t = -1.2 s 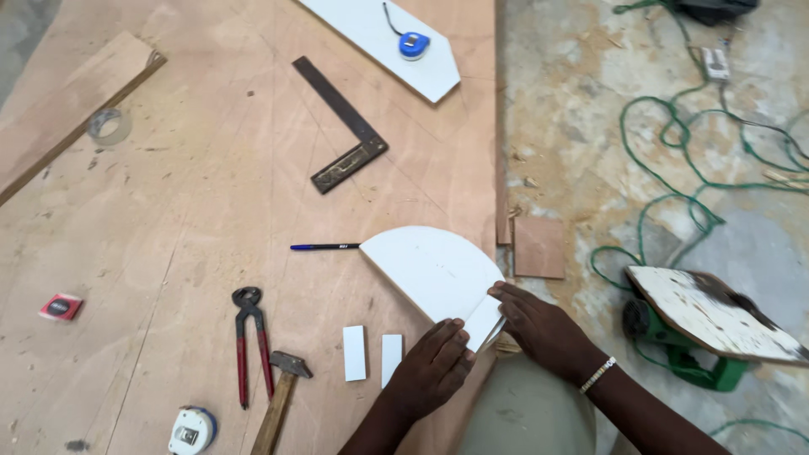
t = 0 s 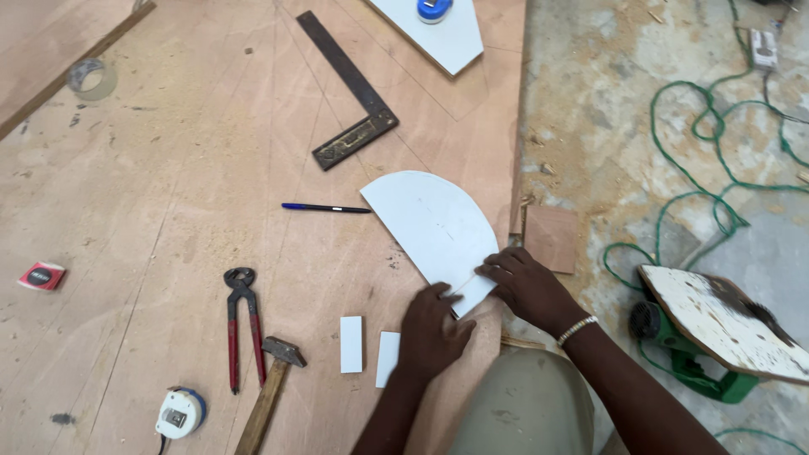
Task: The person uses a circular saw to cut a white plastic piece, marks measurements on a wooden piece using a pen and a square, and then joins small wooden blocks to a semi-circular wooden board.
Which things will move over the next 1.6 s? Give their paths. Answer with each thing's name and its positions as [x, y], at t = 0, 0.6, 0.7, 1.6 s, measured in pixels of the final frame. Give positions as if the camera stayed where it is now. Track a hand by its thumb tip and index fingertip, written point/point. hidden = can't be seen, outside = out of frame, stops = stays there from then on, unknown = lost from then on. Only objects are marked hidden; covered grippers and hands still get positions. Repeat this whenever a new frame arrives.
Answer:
pen with blue cap: [326, 207] [274, 234] [282, 236] hidden
left hand: [466, 327]/[455, 303] [280, 246]/[271, 228] [331, 245]/[300, 226] outside
right hand: [493, 294]/[480, 269] [489, 299]/[475, 273] [497, 307]/[485, 268] outside

